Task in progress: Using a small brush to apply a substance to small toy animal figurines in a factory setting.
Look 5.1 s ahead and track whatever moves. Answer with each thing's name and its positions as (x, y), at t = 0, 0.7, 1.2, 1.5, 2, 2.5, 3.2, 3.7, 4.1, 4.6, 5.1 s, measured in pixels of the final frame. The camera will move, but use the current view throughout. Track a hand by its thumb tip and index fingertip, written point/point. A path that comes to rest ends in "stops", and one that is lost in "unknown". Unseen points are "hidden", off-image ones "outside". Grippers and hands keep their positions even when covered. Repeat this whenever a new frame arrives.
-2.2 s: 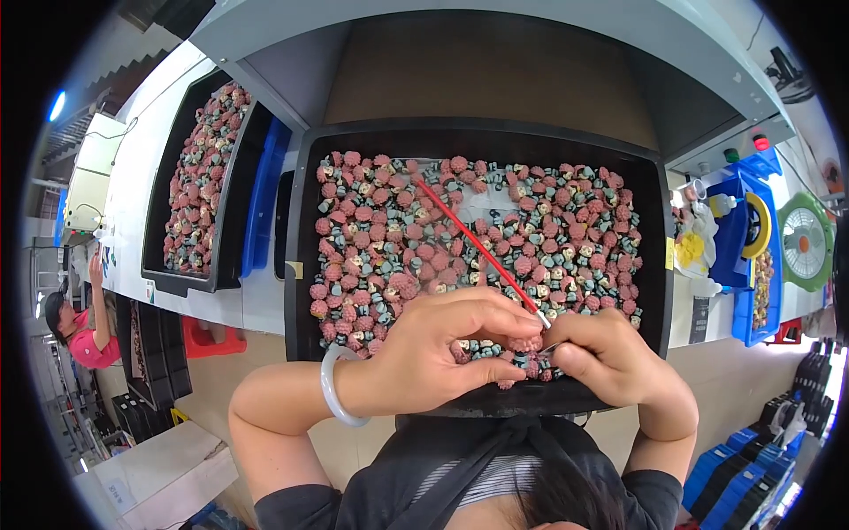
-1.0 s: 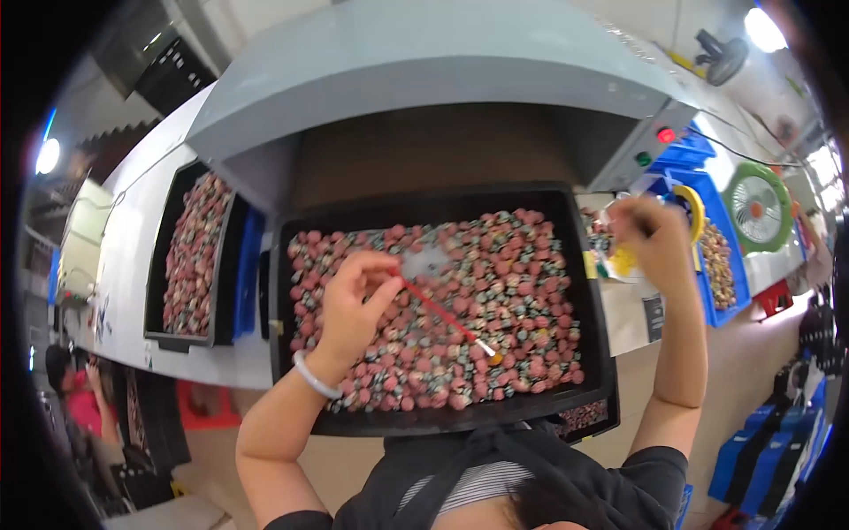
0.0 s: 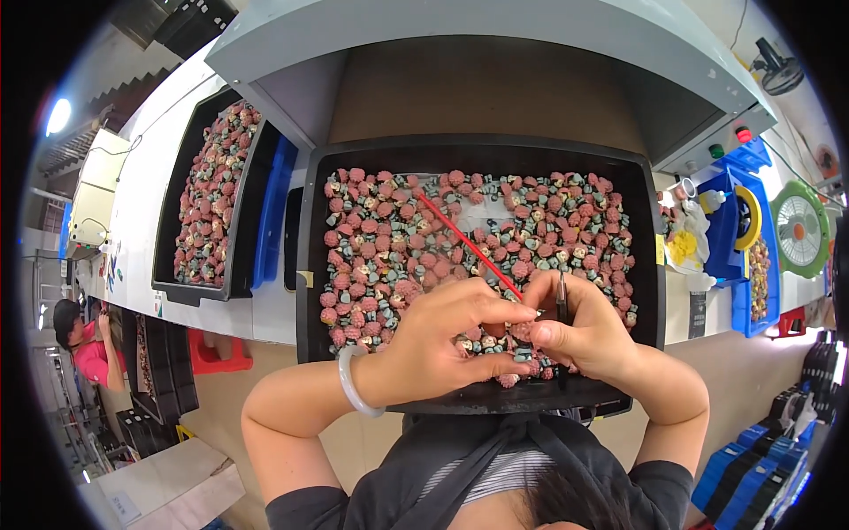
slim metal craft knife: (562, 302) (572, 313) (578, 320) (581, 324) (584, 320) (582, 321) (534, 339) (535, 341) (535, 343) (535, 345) hidden
left hand: (515, 374)/(526, 313) (513, 365)/(519, 308) (507, 375)/(513, 323) (508, 375)/(510, 319) (507, 375)/(510, 320) (507, 373)/(508, 319) (509, 377)/(513, 322) (508, 384)/(515, 329) (508, 384)/(515, 334) (510, 378)/(513, 326) (508, 380)/(512, 325)
right hand: (532, 328)/(528, 314) (524, 353)/(542, 322) (522, 363)/(543, 332) (531, 348)/(536, 311) (538, 346)/(525, 306) (536, 347)/(525, 303) (535, 339)/(548, 331) (528, 349)/(558, 341) (523, 356)/(551, 342) (519, 363)/(550, 338) (518, 366)/(549, 335)

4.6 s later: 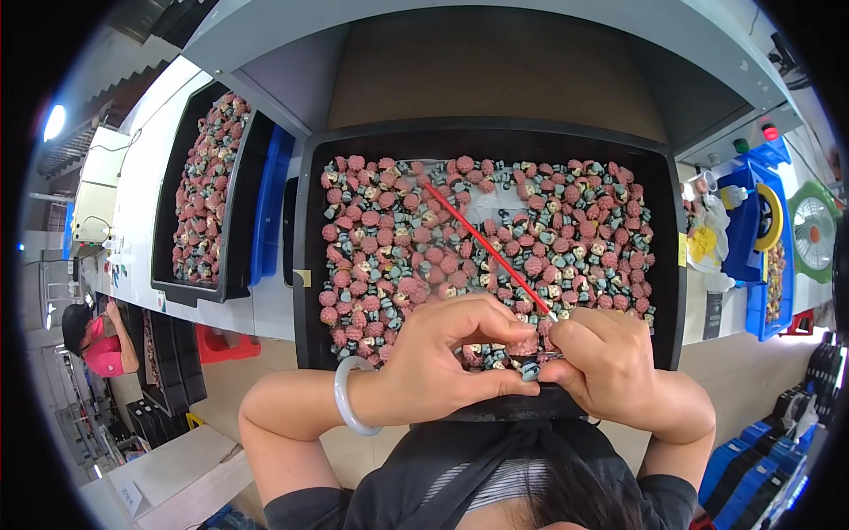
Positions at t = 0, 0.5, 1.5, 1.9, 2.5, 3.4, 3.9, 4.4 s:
slim metal craft knife: (550, 356) hidden hidden (548, 359) (597, 335) (592, 327) (592, 325) (596, 318)
pink-haired toy figurine: (525, 356) (526, 355) (524, 352) (526, 352) (524, 346) stops
left hand: (522, 391)/(527, 337) (519, 393)/(526, 336) (519, 386)/(521, 331) (523, 385)/(525, 332) (520, 382)/(523, 328) (518, 376)/(518, 318) stops
right hand: (532, 377)/(567, 348) (531, 380)/(565, 344) (531, 371)/(557, 335) (529, 376)/(556, 331) (546, 357)/(552, 327) (551, 349)/(537, 302) (547, 349)/(535, 304) (552, 338)/(550, 297)

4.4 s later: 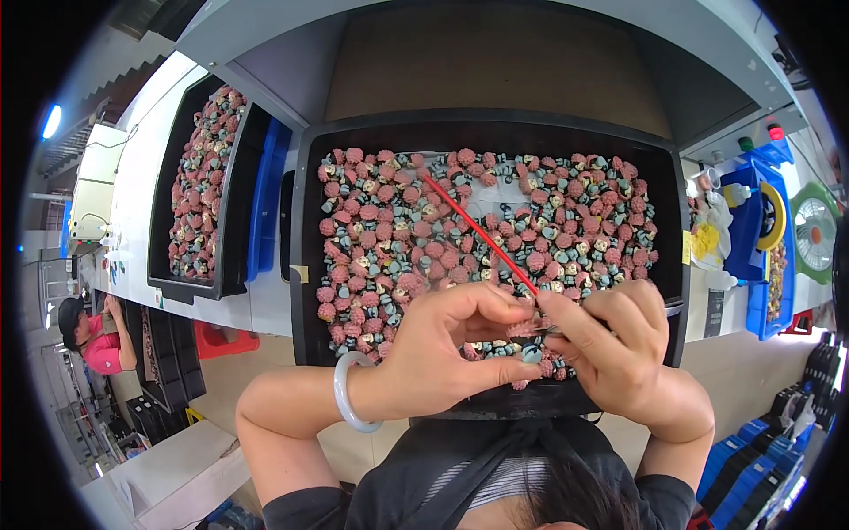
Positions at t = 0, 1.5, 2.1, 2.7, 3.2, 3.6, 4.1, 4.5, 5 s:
slim metal craft knife: (604, 319) (558, 352) (556, 351) (553, 350) (552, 349) (550, 348) (568, 345) (584, 343) (603, 339)
left hand: (524, 373)/(521, 319) (525, 390)/(536, 332) (527, 390)/(535, 335) (526, 390)/(537, 333) (526, 390)/(537, 334) (527, 391)/(537, 334) (527, 390)/(537, 334) (524, 388)/(534, 329) (525, 384)/(533, 331)
right hand: (558, 338)/(557, 296) (546, 364)/(575, 350) unknown

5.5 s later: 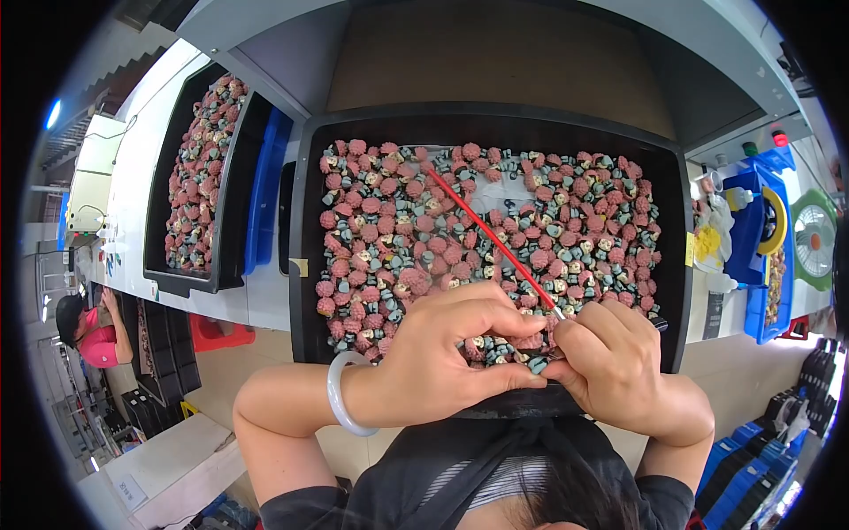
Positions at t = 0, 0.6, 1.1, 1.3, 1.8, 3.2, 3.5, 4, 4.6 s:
red-handled paintbrush: (497, 242) (497, 242) (497, 242) (497, 242) (497, 242) (708, 235) (540, 201) (534, 229) (534, 229)
slim metal craft knife: (605, 338) (601, 338) hidden hidden hidden (621, 298) hidden hidden hidden
pink-haired toy figurine: (533, 351) (531, 352) (533, 354) (533, 356) (532, 353) (520, 321) (530, 323) (530, 347) (530, 352)
left hand: (528, 382)/(534, 328) (526, 381)/(534, 330) (523, 384)/(533, 335) (525, 388)/(534, 337) (526, 384)/(532, 336) (526, 351)/(515, 306) (530, 359)/(533, 305) (526, 382)/(540, 323) (528, 388)/(540, 335)
right hand: (540, 369)/(565, 335) (537, 371)/(563, 336) (535, 376)/(561, 337) (536, 377)/(560, 335) (534, 376)/(557, 331) (575, 308)/(581, 290) (602, 279)/(606, 268) (534, 370)/(564, 337) (533, 367)/(565, 341)

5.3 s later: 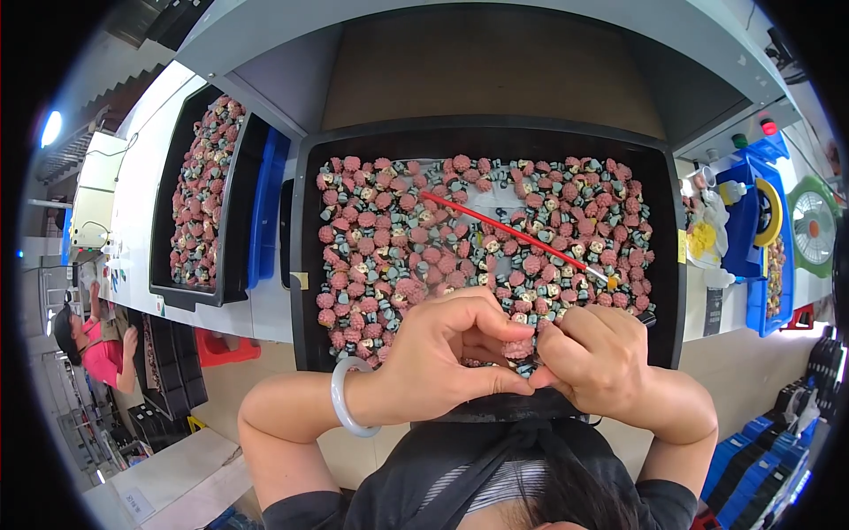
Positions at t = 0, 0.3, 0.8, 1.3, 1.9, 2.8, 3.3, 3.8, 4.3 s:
red-handled paintbrush: (520, 236) (520, 236) (660, 214) (608, 172) (465, 226) (465, 226) (465, 226) (491, 206) (715, 288)
slim metal craft knife: (597, 335) (595, 278) (626, 268) (609, 269) hidden hidden hidden (578, 279) (631, 308)
pink-haired toy figurine: (520, 356) (503, 316) (508, 316) (512, 318) (518, 335) (507, 333) (527, 296) (507, 302) (512, 326)
left hand: (517, 390)/(523, 340) (512, 348)/(509, 297) (515, 341)/(504, 294) (516, 349)/(509, 304) (515, 368)/(526, 314) (512, 358)/(524, 311) (530, 320)/(521, 276) (514, 332)/(513, 282) (521, 352)/(512, 311)
right hand: (525, 372)/(555, 345) (555, 300)/(581, 269) (610, 263)/(617, 258) (612, 267)/(613, 257) (526, 357)/(558, 332) (530, 349)/(552, 333) (565, 283)/(570, 256) (569, 293)/(579, 278) (574, 303)/(578, 300)

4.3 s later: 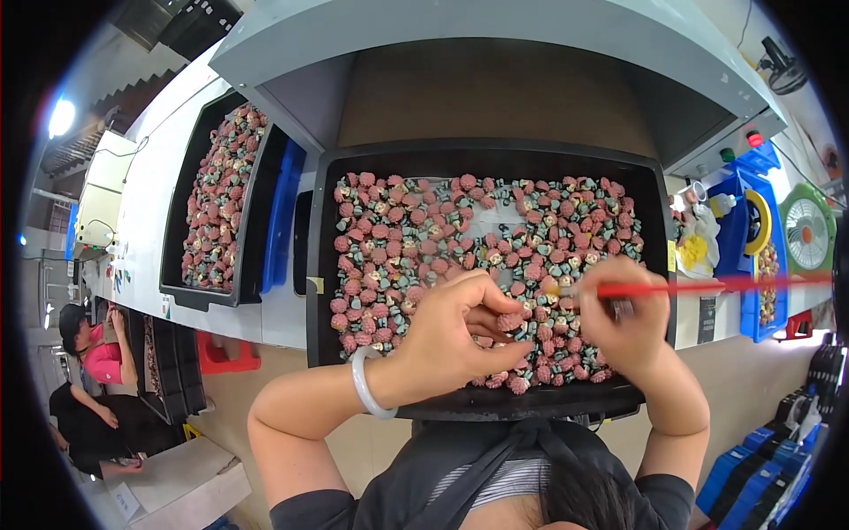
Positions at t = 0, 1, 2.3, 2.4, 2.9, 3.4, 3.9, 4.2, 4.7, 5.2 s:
red-handled paintbrush: (696, 286) (481, 244) stops
slim metal craft knife: (620, 307) hidden hidden hidden hidden (618, 325) (616, 321) (613, 318) hidden hidden
pink-haired toy figurine: (512, 327) (521, 345) (516, 343) (515, 343) (502, 344) (484, 345) (475, 328) (492, 355) (483, 333) (519, 345)
left hand: (521, 351)/(512, 314) (518, 378)/(524, 327) (515, 371)/(521, 326) (515, 370)/(522, 326) (499, 366)/(501, 326) (497, 369)/(474, 315) (471, 356)/(463, 301) (487, 391)/(507, 310) (478, 353)/(491, 294) (516, 372)/(524, 317)
right hand: (568, 305)/(571, 301) (527, 367)/(553, 344) (528, 359)/(547, 338) (529, 356)/(547, 337) (518, 364)/(535, 345) (505, 361)/(524, 337) (511, 347)/(534, 323) (512, 335)/(540, 327) (539, 309)/(553, 293) (525, 365)/(553, 347)

